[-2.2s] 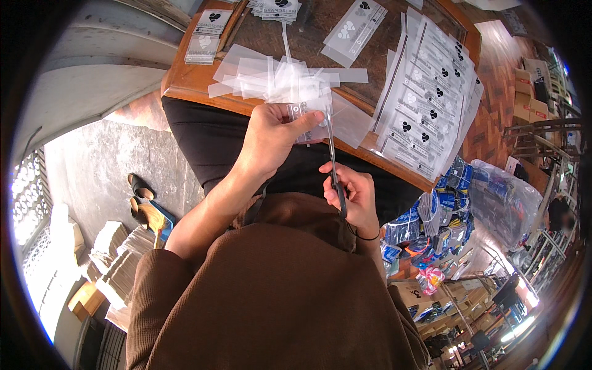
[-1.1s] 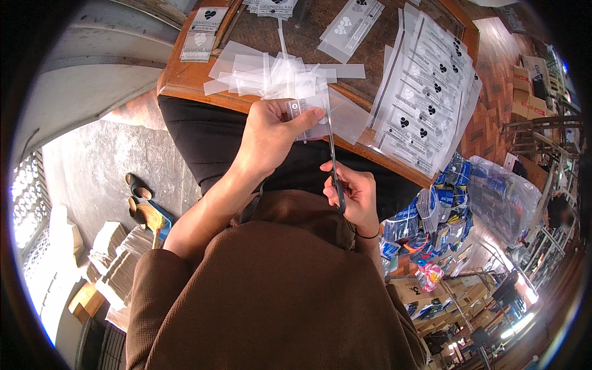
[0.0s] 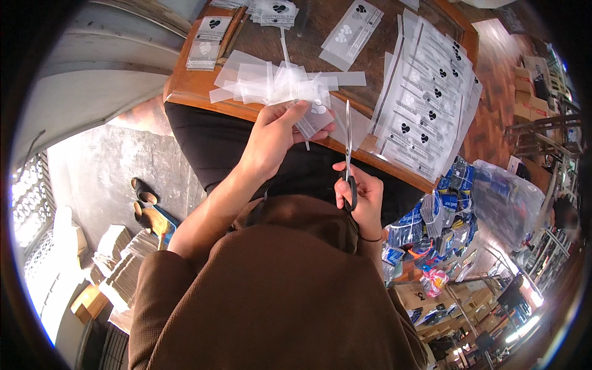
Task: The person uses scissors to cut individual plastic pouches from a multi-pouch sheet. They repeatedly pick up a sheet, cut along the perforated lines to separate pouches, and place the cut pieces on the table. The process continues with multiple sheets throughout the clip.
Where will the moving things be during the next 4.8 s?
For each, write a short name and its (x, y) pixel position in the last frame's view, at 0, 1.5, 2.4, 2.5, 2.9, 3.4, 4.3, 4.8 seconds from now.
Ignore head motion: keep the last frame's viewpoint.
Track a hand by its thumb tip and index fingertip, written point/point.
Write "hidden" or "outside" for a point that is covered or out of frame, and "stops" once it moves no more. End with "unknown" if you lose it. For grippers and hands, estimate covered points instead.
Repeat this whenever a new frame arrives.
black-handled scissors: (349, 169) (373, 178) (412, 182) (416, 182) (409, 141) (372, 137) (340, 177) (340, 175)
small plastic pouch with white logo: (312, 120) (202, 56) stops
small plastic pouch with black logo: (403, 134) (403, 134) (397, 122) (407, 127) (374, 111) (328, 137) (324, 124) (324, 125)
left hand: (305, 101)/(322, 110) (194, 49)/(181, 28) (391, 135)/(396, 119) (400, 134)/(396, 124) (381, 116)/(379, 111) (331, 136)/(331, 131) (325, 120)/(331, 110) (327, 121)/(330, 112)
right hand: (335, 181)/(334, 167) (356, 194)/(364, 171) (397, 182)/(404, 169) (399, 180)/(407, 168) (374, 141)/(399, 127) (343, 148)/(357, 126) (325, 200)/(328, 174) (325, 198)/(329, 173)

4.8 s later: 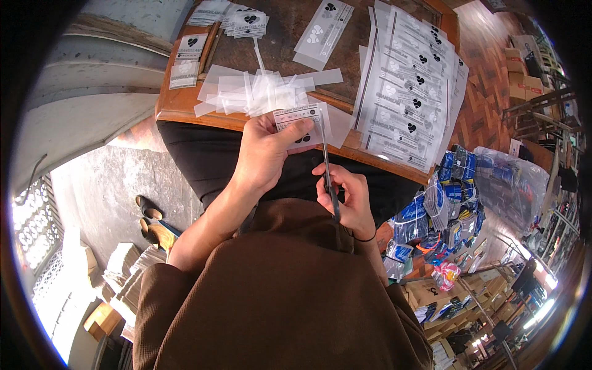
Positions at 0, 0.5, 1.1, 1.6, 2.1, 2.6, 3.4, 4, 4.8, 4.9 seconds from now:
black-handled scissors: (327, 174) (329, 174) (329, 176) (329, 176) (327, 175) (321, 169) (347, 125) (323, 173) stops
small plastic pouch with black logo: (302, 126) (303, 127) (302, 127) (300, 127) (299, 127) (295, 125) (303, 123) (288, 127) stops
right hand: (314, 198)/(317, 173) (317, 200)/(318, 174) (316, 196)/(318, 172) (317, 194)/(318, 173) (314, 194)/(316, 172) (310, 184)/(310, 171) (311, 133)/(333, 110) (314, 195)/(312, 170) (311, 196)/(311, 176) (311, 196)/(311, 176)

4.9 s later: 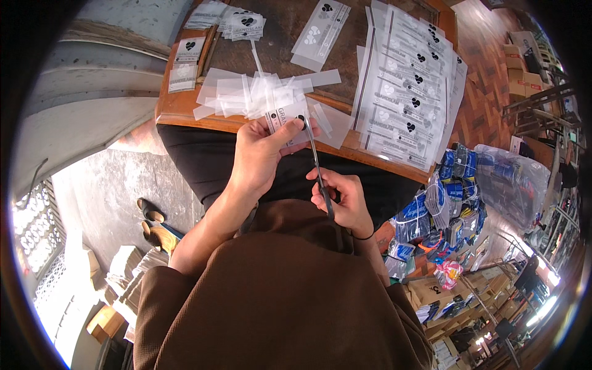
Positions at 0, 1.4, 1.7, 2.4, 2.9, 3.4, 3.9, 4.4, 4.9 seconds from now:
black-handled scissors: (320, 176) (315, 166) (320, 157) (384, 182) (392, 185) (389, 180) (384, 180) stops
small plastic pouch with black logo: (290, 126) (278, 127) (242, 114) (187, 53) (190, 42) (190, 53) (191, 48) stops
left hand: (297, 122)/(303, 117) (284, 122)/(290, 117) (237, 102)/(253, 100) (174, 64)/(174, 64) (182, 36)/(176, 39) (183, 47)/(174, 48) (307, 72)/(308, 59) (378, 100)/(386, 52) (378, 81)/(390, 39)
right hand: (311, 197)/(310, 177) (307, 181)/(304, 169) (314, 177)/(308, 162) (366, 186)/(379, 172) (377, 184)/(389, 175) (374, 180)/(386, 173) stops

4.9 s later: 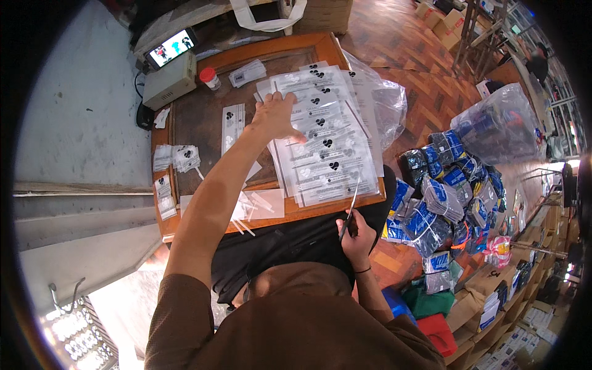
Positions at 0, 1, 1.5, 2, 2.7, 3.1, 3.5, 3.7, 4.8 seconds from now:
black-handled scissors: (350, 214) (346, 214) (346, 214) (348, 213) (364, 213) (366, 198) (366, 218) (348, 249) (337, 243)
printed translucent multi-pouch sheet: (316, 140) (318, 135) (314, 122) (324, 98) (321, 148) (323, 159) stops
left hand: (300, 143)/(291, 102) (319, 101)/(334, 78) (300, 74)/(307, 71) (290, 72)/(293, 67) (312, 171)/(309, 162) (324, 194)/(322, 183) (333, 199)/(330, 188) (335, 200)/(332, 189) (339, 205)/(334, 193)
right hand: (339, 220)/(350, 210) (335, 220)/(347, 211) (336, 220)/(347, 210) (337, 220)/(349, 211) (351, 217)/(353, 208) (348, 201)/(353, 194) (361, 222)/(355, 214) (339, 258)/(336, 249) (326, 245)/(325, 242)

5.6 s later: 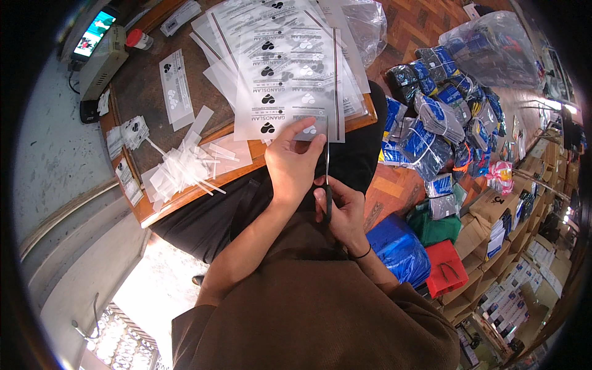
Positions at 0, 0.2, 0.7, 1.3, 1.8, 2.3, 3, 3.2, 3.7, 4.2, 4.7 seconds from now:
black-handled scissors: (327, 182) (329, 179) (328, 174) (329, 173) (330, 153) (328, 141) (332, 116) (333, 101) (343, 85) (378, 104) (323, 202)
printed translucent multi-pouch sheet: (289, 86) (289, 86) (287, 85) (287, 86) (286, 87) (280, 89) (280, 102) (280, 103) (281, 99) (298, 76) (273, 91)
left hand: (322, 138)/(311, 121) (322, 140)/(309, 120) (318, 134)/(307, 120) (316, 134)/(308, 121) (316, 136)/(299, 114) (312, 137)/(293, 116) (310, 158)/(291, 133) (310, 164)/(292, 137) (292, 145)/(287, 129) (268, 126)/(260, 113) (269, 117)/(258, 102)
right hand: (314, 189)/(314, 186) (315, 187)/(314, 183) (317, 182)/(316, 175) (317, 181)/(317, 175) (319, 162)/(315, 158) (321, 148)/(312, 145) (324, 121)/(315, 119) (325, 105)/(320, 104) (330, 85)/(329, 86) (339, 109)/(358, 91) (312, 223)/(310, 200)

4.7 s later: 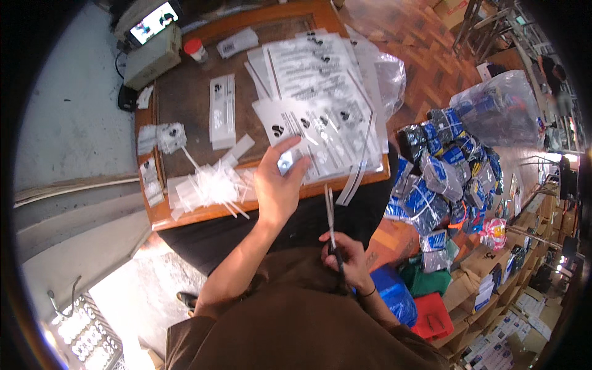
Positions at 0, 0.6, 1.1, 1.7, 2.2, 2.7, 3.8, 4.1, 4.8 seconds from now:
black-handled scissors: (333, 240) (324, 223) (316, 205) (310, 208) stops
printed translucent multi-pouch sheet: (310, 137) (310, 113) (300, 126) (292, 140) (288, 139) (287, 138) (287, 136) (286, 139) (287, 144)
left hand: (303, 159)/(295, 143) (320, 140)/(314, 116) (291, 154)/(285, 135) (290, 169)/(278, 146) (289, 170)/(276, 145) (290, 170)/(276, 145) (289, 170)/(276, 146) (282, 164)/(274, 138) (282, 161)/(275, 130)
right hand: (321, 258)/(322, 238) (311, 246)/(309, 219) (306, 231)/(302, 208) (299, 230)/(297, 208) stops

